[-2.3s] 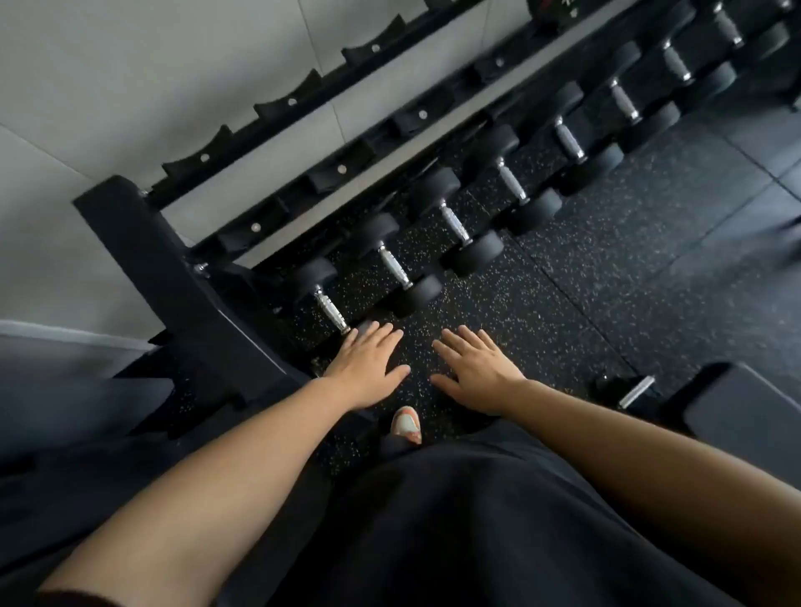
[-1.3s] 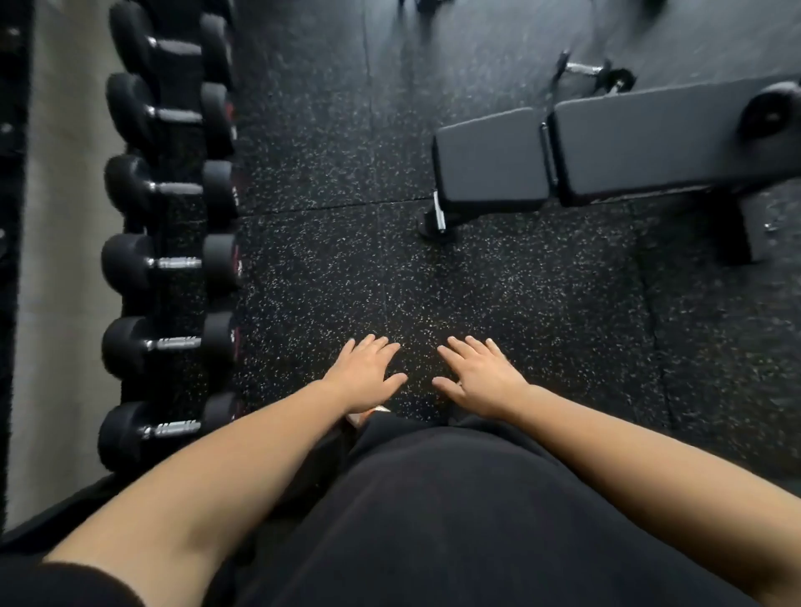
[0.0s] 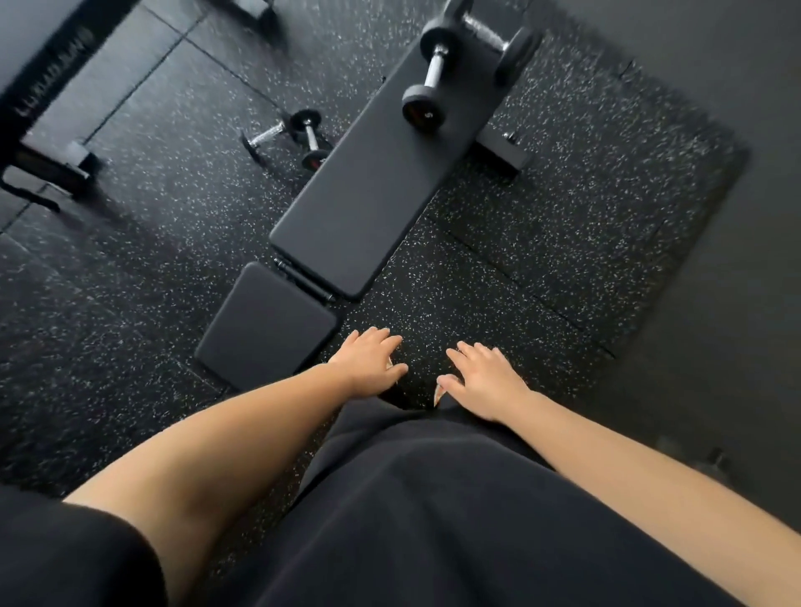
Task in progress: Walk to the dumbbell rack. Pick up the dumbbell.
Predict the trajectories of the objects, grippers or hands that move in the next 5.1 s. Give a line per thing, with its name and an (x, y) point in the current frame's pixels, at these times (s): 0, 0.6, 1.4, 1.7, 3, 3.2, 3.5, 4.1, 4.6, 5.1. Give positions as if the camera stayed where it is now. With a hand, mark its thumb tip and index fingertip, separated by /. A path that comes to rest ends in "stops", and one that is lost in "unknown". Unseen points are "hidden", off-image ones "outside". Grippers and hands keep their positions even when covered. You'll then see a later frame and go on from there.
medium black dumbbell with chrome handle: (434, 70) (434, 70) (434, 70) (434, 70) (432, 75) (439, 74) (448, 71) (466, 129) (477, 270) (442, 459)
medium black dumbbell with chrome handle: (486, 33) (486, 33) (486, 33) (486, 33) (481, 37) (487, 24) (497, 13) (479, 30) (458, 158) (368, 349)
left hand: (405, 364)/(396, 338) (451, 258)/(437, 238) (467, 108)/(453, 103) (458, 54)/(443, 53) (445, 62)/(434, 72) (447, 58)/(439, 72) (448, 58)/(448, 72) (454, 110)/(453, 121) (454, 266)/(462, 267) (410, 469)/(416, 463)
right hand: (441, 375)/(450, 347) (491, 257)/(492, 244) (495, 111)/(494, 108) (490, 46)/(489, 55) (468, 36)/(474, 38) (473, 26)/(479, 26) (483, 17)/(492, 17) (467, 42)/(469, 40) (452, 179)/(452, 169) (361, 381)/(360, 363)

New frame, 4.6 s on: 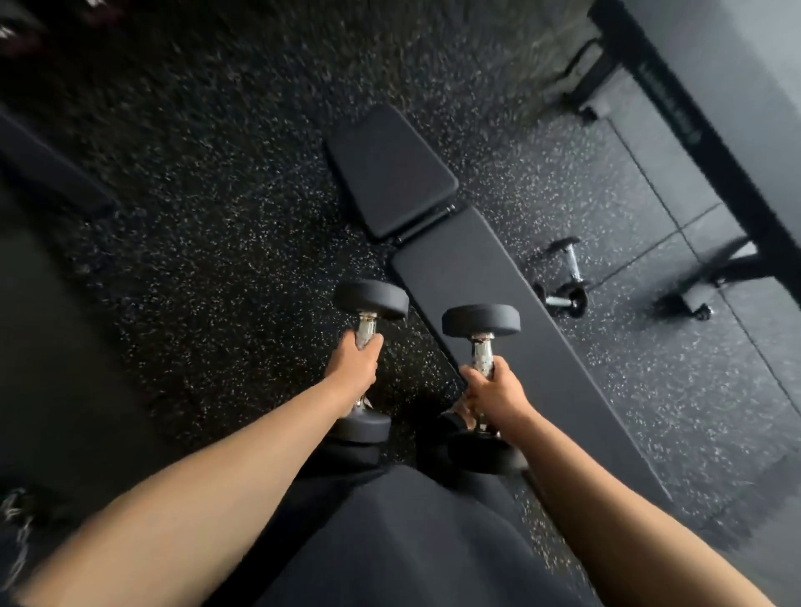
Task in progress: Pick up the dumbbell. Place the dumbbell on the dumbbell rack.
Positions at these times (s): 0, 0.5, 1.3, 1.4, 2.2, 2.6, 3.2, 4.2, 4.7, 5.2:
medium black dumbbell with chrome handle: (363, 357) (194, 231) outside outside outside outside outside outside outside outside
medium black dumbbell with chrome handle: (484, 382) (334, 198) outside outside outside outside outside outside outside outside
left hand: (377, 334)/(373, 344) (196, 191)/(199, 203) outside outside outside outside outside outside outside outside
right hand: (465, 367)/(476, 373) (300, 173)/(317, 181) outside outside outside outside outside outside outside outside

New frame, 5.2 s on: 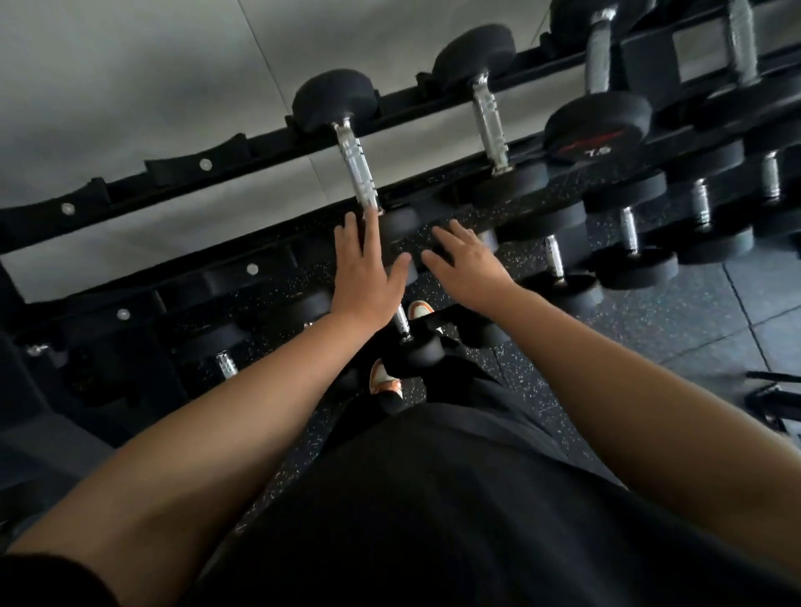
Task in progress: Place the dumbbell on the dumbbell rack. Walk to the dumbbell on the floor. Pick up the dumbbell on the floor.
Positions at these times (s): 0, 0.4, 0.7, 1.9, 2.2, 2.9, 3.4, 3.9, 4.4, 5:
left hand: (406, 255)/(370, 210) (448, 351)/(431, 308) (529, 408)/(520, 364) outside outside outside outside outside outside outside
right hand: (423, 253)/(436, 227) (459, 350)/(477, 321) (546, 409)/(556, 388) outside outside outside outside outside outside outside

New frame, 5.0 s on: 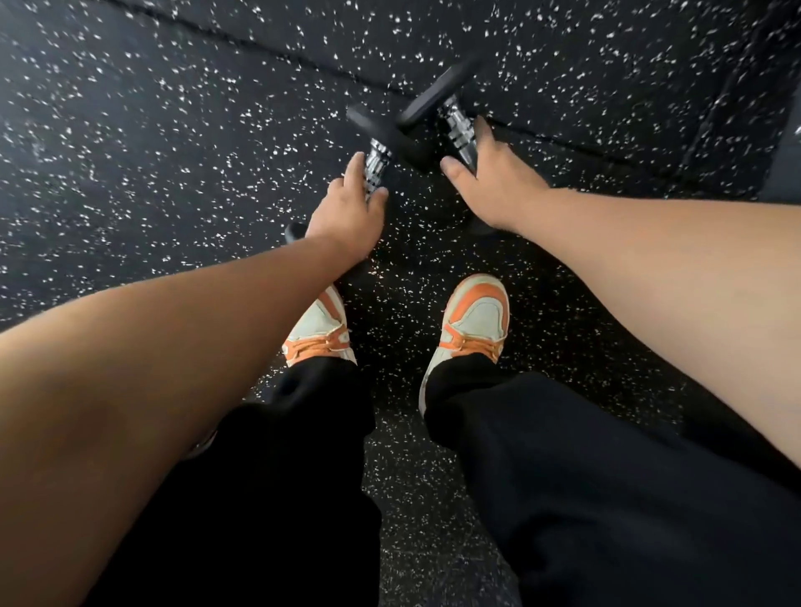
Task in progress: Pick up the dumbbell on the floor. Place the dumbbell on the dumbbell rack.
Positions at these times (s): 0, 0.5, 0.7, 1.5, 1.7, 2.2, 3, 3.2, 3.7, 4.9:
small black dumbbell with thin ends: (364, 190) (355, 189) (344, 187) hidden hidden hidden hidden outside outside outside
small black dumbbell with thin ends: (469, 146) (475, 149) (509, 168) hidden hidden hidden outside outside outside outside
left hand: (381, 188)/(358, 155) (372, 168)/(355, 156) (361, 157)/(338, 155) unknown
right hand: (447, 158)/(484, 121) (454, 128)/(467, 138) (487, 135)/(499, 144) unknown

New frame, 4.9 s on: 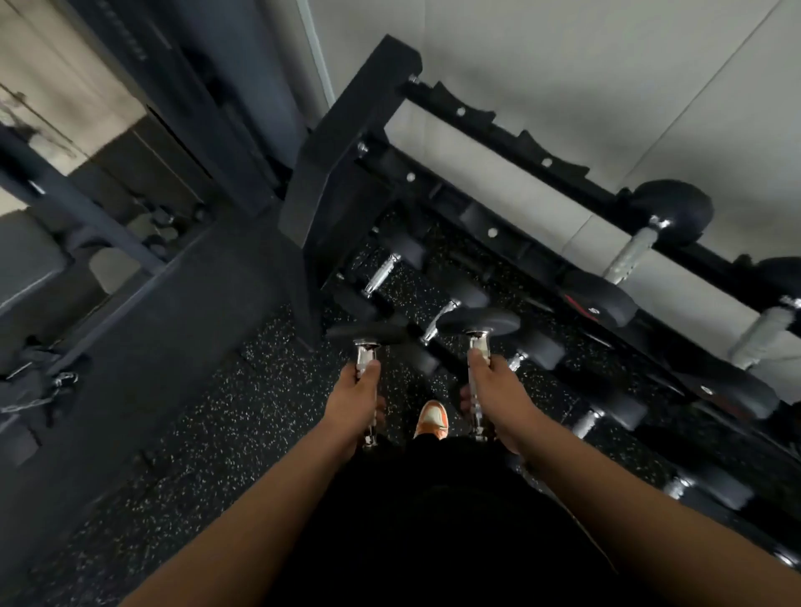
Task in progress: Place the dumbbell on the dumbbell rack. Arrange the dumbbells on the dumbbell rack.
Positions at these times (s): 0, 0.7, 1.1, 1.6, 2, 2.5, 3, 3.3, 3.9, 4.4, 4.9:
small black dumbbell with thin ends: (368, 390) (387, 202) (405, 143) (427, 131) (433, 130) (431, 130) (432, 130) (430, 134) (433, 133) (433, 133) hidden
small black dumbbell with thin ends: (479, 384) (475, 254) (467, 214) (476, 204) (489, 203) (511, 172) (519, 187) stops
left hand: (375, 360)/(376, 369) (403, 176)/(404, 189) (422, 120)/(423, 136) (443, 111)/(444, 123) (450, 111)/(450, 123) (451, 113)/(447, 125) (450, 115)/(443, 124) (449, 117)/(440, 129) (459, 148)/(434, 125) (596, 295)/(574, 278) (757, 376)/(741, 338)
right hand: (472, 348)/(468, 360) (484, 223)/(477, 238) (478, 186)/(468, 202) (488, 177)/(478, 192) (502, 174)/(490, 191) (523, 149)/(511, 162) (530, 160)/(524, 178) (529, 164)/(534, 188) (527, 193)/(528, 213) (688, 386)/(681, 393) outside

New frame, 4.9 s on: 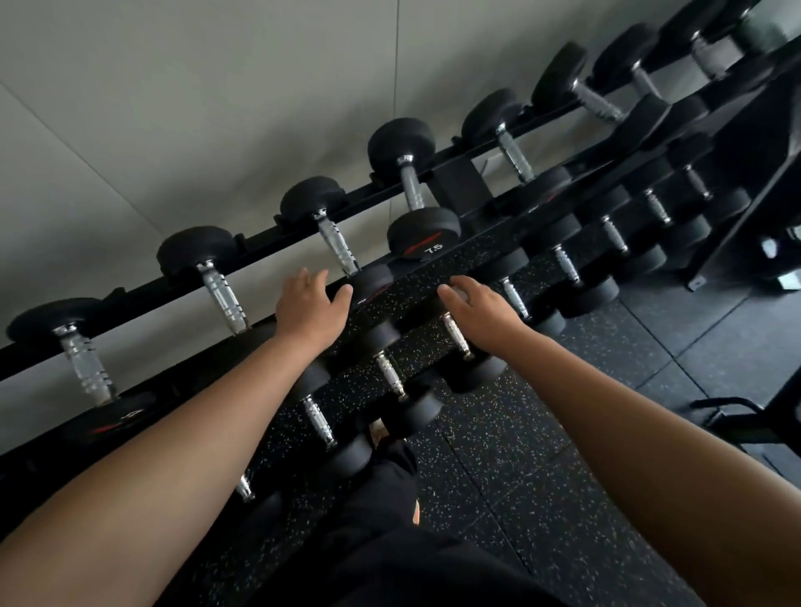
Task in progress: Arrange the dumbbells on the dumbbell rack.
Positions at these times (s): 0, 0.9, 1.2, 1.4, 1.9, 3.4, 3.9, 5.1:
black dumbbell marked 7.5: (412, 188) (412, 192) (412, 198) (412, 200) (425, 194) (431, 191) stops
left hand: (345, 284)/(321, 270) (362, 227)/(323, 216) (359, 229)/(327, 221) (359, 227)/(328, 223) (359, 225)/(329, 224) (378, 219)/(343, 216) (474, 174)/(439, 173) (480, 180)/(446, 171)
right hand: (439, 283)/(450, 278) (398, 161)/(409, 188) (400, 175)/(402, 190) (396, 174)/(402, 188) (404, 171)/(413, 188) (483, 173)/(489, 162) (503, 151)/(514, 144) (546, 149)/(546, 147)

